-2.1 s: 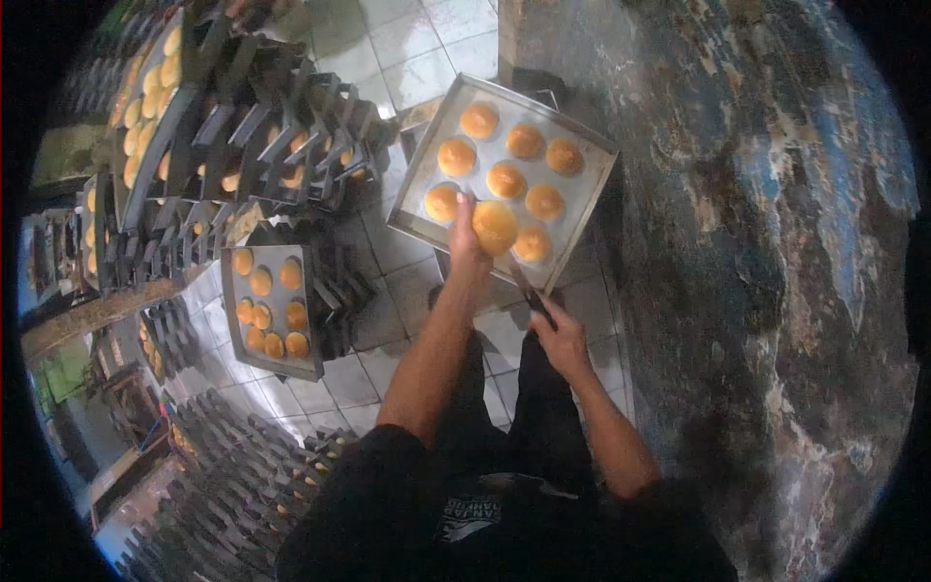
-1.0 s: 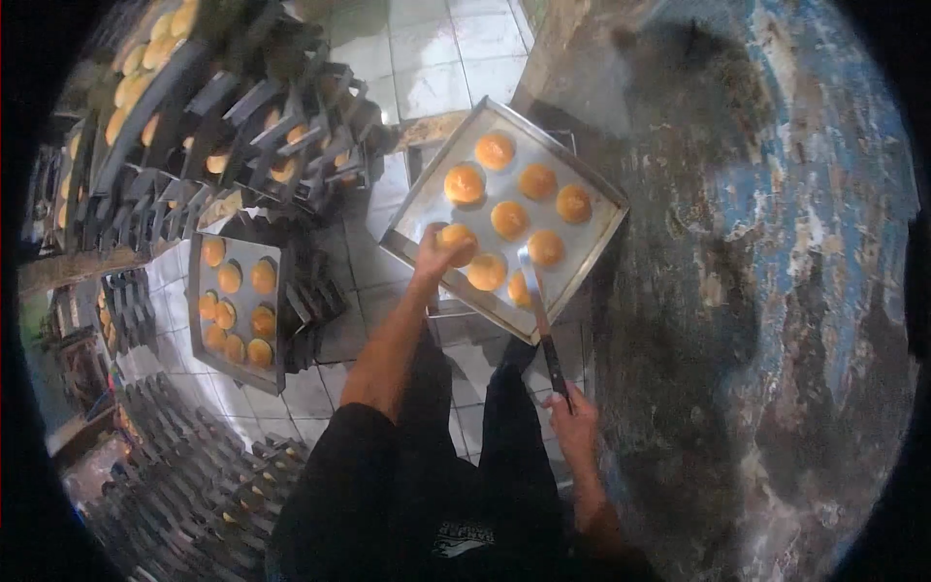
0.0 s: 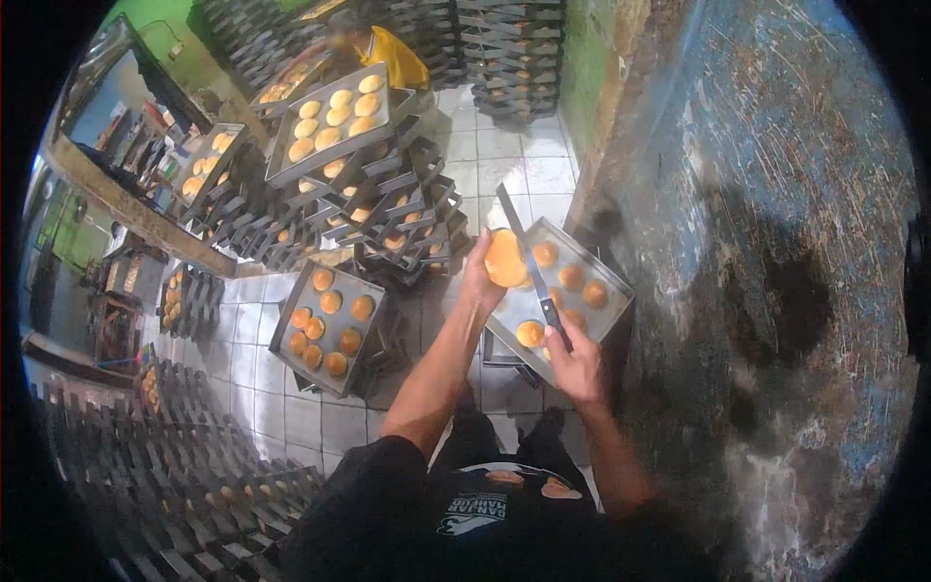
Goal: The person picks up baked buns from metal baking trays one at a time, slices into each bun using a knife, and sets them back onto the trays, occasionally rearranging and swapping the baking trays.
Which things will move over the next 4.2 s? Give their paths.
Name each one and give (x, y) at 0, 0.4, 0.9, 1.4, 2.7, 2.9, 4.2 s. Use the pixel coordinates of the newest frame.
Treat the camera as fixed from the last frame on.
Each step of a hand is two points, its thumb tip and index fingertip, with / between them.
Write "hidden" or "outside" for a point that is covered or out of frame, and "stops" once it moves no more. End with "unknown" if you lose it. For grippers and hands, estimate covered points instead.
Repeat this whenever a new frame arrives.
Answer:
long knife with black handle: (534, 271) (540, 263) (541, 307) (540, 322) (542, 389) (558, 394) (544, 271)
round golden bun: (505, 258) (516, 268) (503, 267) (513, 278) (504, 303) stops
round golden bun: (524, 272) (524, 272) (524, 272) (524, 272) (524, 272) (524, 272) (489, 224)
left hand: (481, 228)/(503, 233) (502, 237)/(515, 241) (495, 236)/(504, 241) (507, 250)/(515, 253) (503, 281)/(504, 294) (518, 277)/(506, 277) (459, 200)/(484, 197)
right hand: (551, 338)/(553, 315) (554, 326)/(555, 307) (559, 361)/(559, 338) (550, 361)/(553, 343) (547, 417)/(548, 417) (560, 421)/(560, 421) (566, 340)/(569, 314)

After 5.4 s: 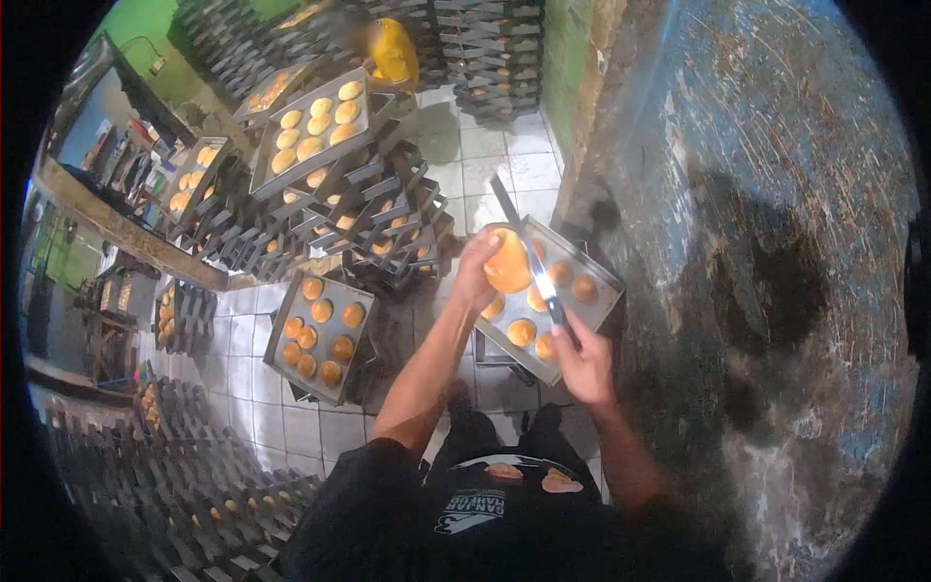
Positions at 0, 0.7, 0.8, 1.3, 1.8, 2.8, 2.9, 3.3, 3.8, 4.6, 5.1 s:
long knife with black handle: (535, 263) (543, 290) (545, 270) (541, 279) (536, 311) (560, 383) (563, 380) (577, 356) (550, 278) (554, 286) (561, 280)
round golden bun: (506, 260) (508, 262) (527, 272) (523, 272) (510, 278) stops
round golden bun: (537, 298) (537, 298) (537, 298) (537, 298) (537, 298) (537, 298) (537, 298) (541, 304) (508, 254) (502, 232) (515, 238)
left hand: (491, 235)/(504, 229) (505, 234)/(512, 234) (525, 243)/(526, 242) (523, 246)/(529, 245) (508, 250)/(512, 252) (532, 274)/(526, 260) (545, 288)/(540, 272) (547, 311)/(542, 296) (483, 226)/(507, 231) (476, 203)/(501, 204) (500, 207)/(519, 213)
right hand: (556, 333)/(561, 309) (562, 344)/(564, 323) (564, 322)/(565, 305) (557, 322)/(559, 303) (548, 344)/(553, 325) (565, 411)/(567, 407) (567, 410)/(570, 406) (581, 390)/(585, 384) (567, 335)/(573, 316) (576, 353)/(578, 330) (580, 342)/(586, 317)

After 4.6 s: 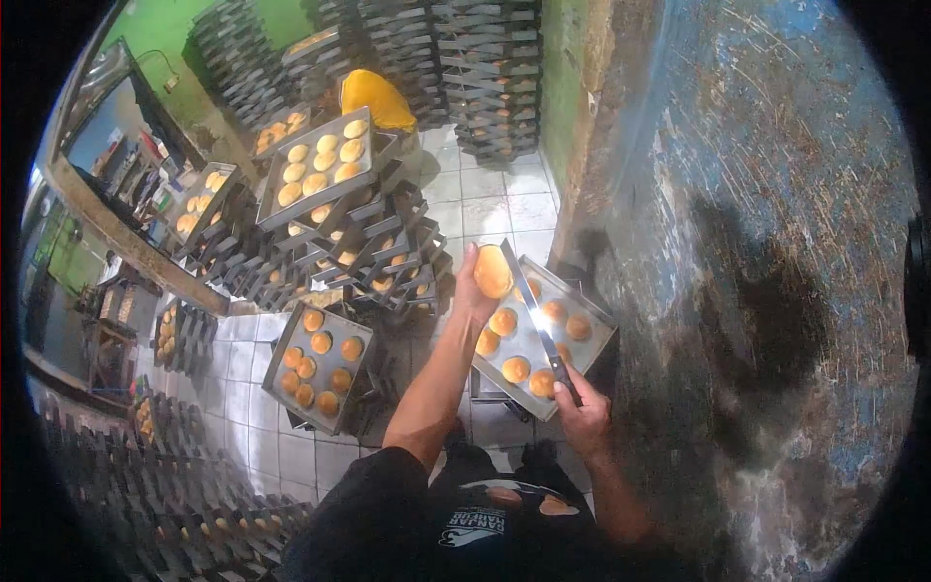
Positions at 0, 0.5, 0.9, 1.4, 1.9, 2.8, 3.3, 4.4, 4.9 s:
long knife with black handle: (540, 323) (547, 318) (550, 316) (552, 309) (550, 327) (552, 380) (583, 416) (548, 285) (557, 305)
round golden bun: (493, 272) (505, 278) (517, 294) (540, 317) (529, 314) (524, 334) stops
round golden bun: (561, 354) (561, 354) (561, 354) (561, 354) (561, 354) (561, 354) (562, 356) (507, 255) (515, 265)
left hand: (469, 245)/(493, 247) (491, 249)/(508, 255) (511, 266)/(518, 270) (542, 290)/(547, 290) (526, 282)/(533, 291) (514, 307)/(522, 316) (566, 357)/(562, 344) (488, 238)/(507, 234) (509, 251)/(521, 242)
right hand: (560, 386)/(563, 365) (565, 375)/(571, 352) (568, 371)/(571, 347) (566, 357)/(568, 343) (564, 357)/(567, 341) (557, 403)/(561, 402) (588, 445)/(587, 444) (562, 342)/(566, 321) (574, 359)/(574, 335)

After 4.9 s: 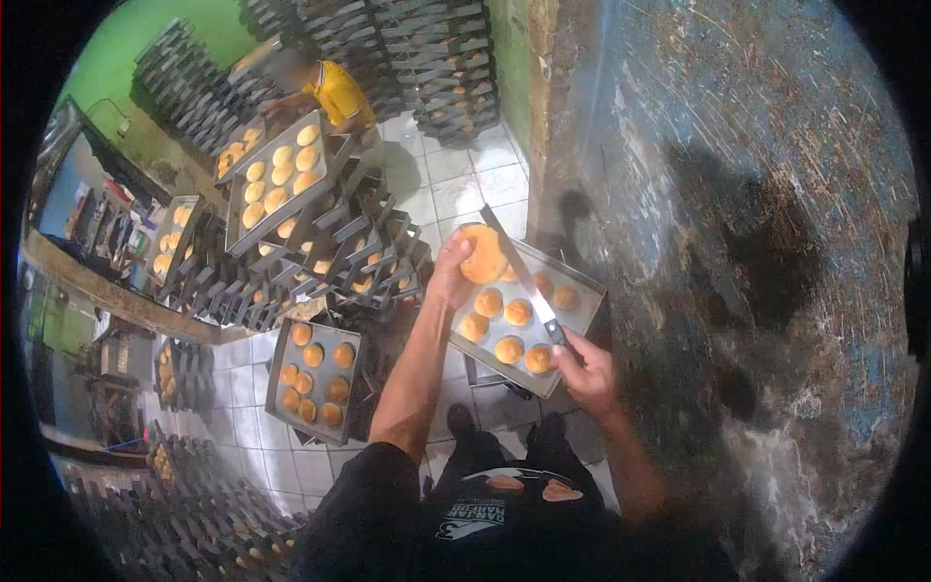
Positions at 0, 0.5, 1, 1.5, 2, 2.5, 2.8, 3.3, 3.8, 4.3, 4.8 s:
long knife with black handle: (532, 290) (549, 282) (545, 298) (549, 326) (573, 400) (589, 415) (597, 390) (561, 289) (532, 289) (552, 271) (575, 281)
round golden bun: (482, 253) (525, 282) (521, 278) (526, 285) (545, 321) (555, 330) stops
round golden bun: (566, 298) (566, 298) (566, 298) (566, 298) (566, 298) (567, 297) (572, 295) (520, 268) (497, 251) (533, 274) (554, 274)
left hand: (472, 241)/(484, 228) (525, 272)/(531, 258) (521, 264)/(529, 258) (522, 268)/(528, 263) (541, 302)/(544, 303) (568, 288)/(551, 289) (583, 296)/(567, 290) (496, 247)/(520, 247) (472, 227)/(496, 228) (517, 243)/(527, 245) (547, 244)/(552, 249)
right hand: (558, 344)/(555, 318) (571, 336)/(570, 313) (566, 348)/(565, 329) (562, 360)/(565, 344) (583, 433)/(582, 430) (596, 444)/(595, 441) (603, 425)/(603, 422) (575, 343)/(579, 325) (553, 349)/(558, 326) (567, 328)/(571, 310) (592, 331)/(594, 313)

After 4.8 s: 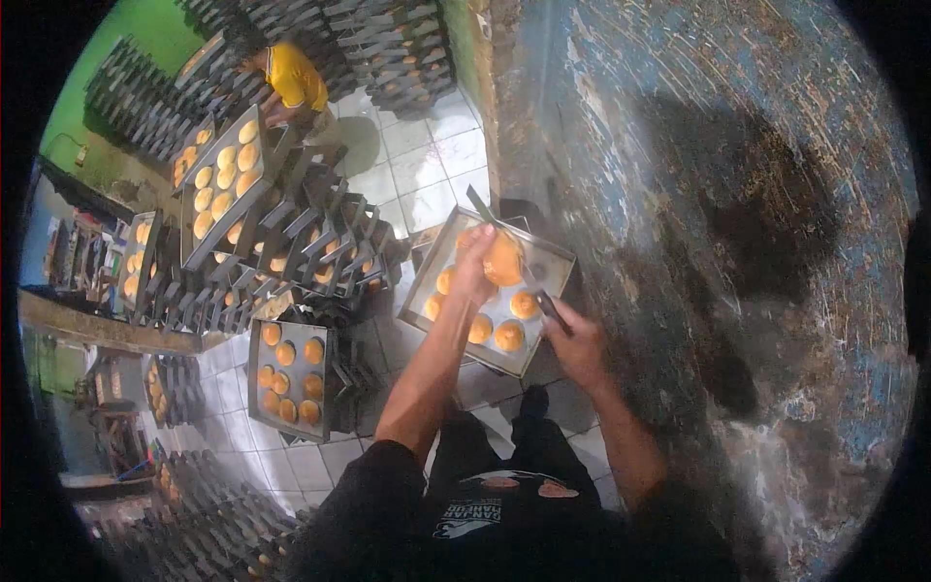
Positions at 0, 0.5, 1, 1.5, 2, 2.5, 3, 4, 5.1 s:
long knife with black handle: (524, 268) (543, 309) (523, 309) (556, 381) (547, 353) (531, 279) (522, 291) (535, 281) (517, 289)
round golden bun: (502, 259) (506, 267) (514, 289) (539, 274) (540, 266) stops
round golden bun: (504, 256) (504, 256) (504, 256) (504, 256) (510, 260) (481, 247) (471, 242) (506, 271) (512, 277)
left hand: (490, 227)/(497, 231) (493, 240)/(504, 245) (494, 261)/(510, 267) (527, 248)/(526, 254) (516, 266)/(505, 251) (450, 225)/(481, 223) (433, 215)/(465, 214) (497, 238)/(508, 242) (493, 243)/(510, 256)
right hand: (547, 324)/(550, 301) (567, 351)/(570, 329) (532, 337)/(537, 324) (560, 415)/(563, 413) (550, 387)/(554, 385) (546, 329)/(552, 309) (551, 360)/(556, 333) (565, 338)/(564, 314) (524, 314)/(527, 304)

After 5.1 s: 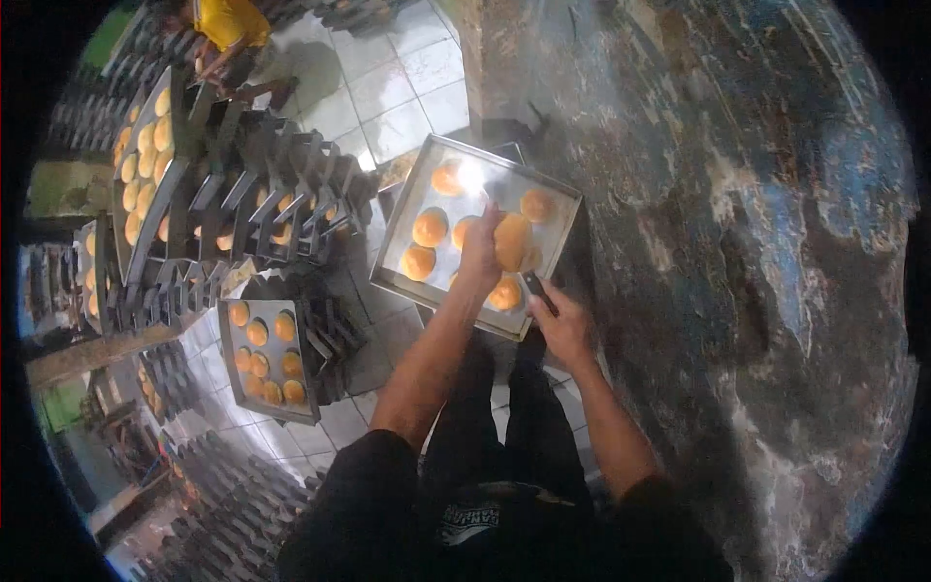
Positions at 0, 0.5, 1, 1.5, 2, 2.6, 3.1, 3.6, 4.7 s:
long knife with black handle: (522, 266) (546, 347) (538, 320) (513, 266) (521, 316) (533, 312) (547, 322) (540, 325) (501, 277)
round golden bun: (512, 242) (499, 198) stops
round golden bun: (448, 179) (448, 179) (461, 187) (433, 202) (432, 226) (447, 238) (460, 259) (479, 279) (473, 239)
left hand: (485, 202)/(508, 215) (472, 172)/(476, 180) (469, 192)/(445, 177) (388, 188)/(427, 174) (374, 204)/(420, 183) (393, 210)/(433, 194) (430, 226)/(455, 204) (461, 243)/(478, 238) (456, 204)/(466, 208)
right hand: (533, 304)/(536, 285) (558, 391)/(558, 385) (548, 370)/(550, 362) (541, 337)/(545, 307) (561, 406)/(569, 366) (578, 401)/(584, 356) (584, 404)/(585, 364) (572, 398)/(575, 359) (523, 323)/(523, 293)

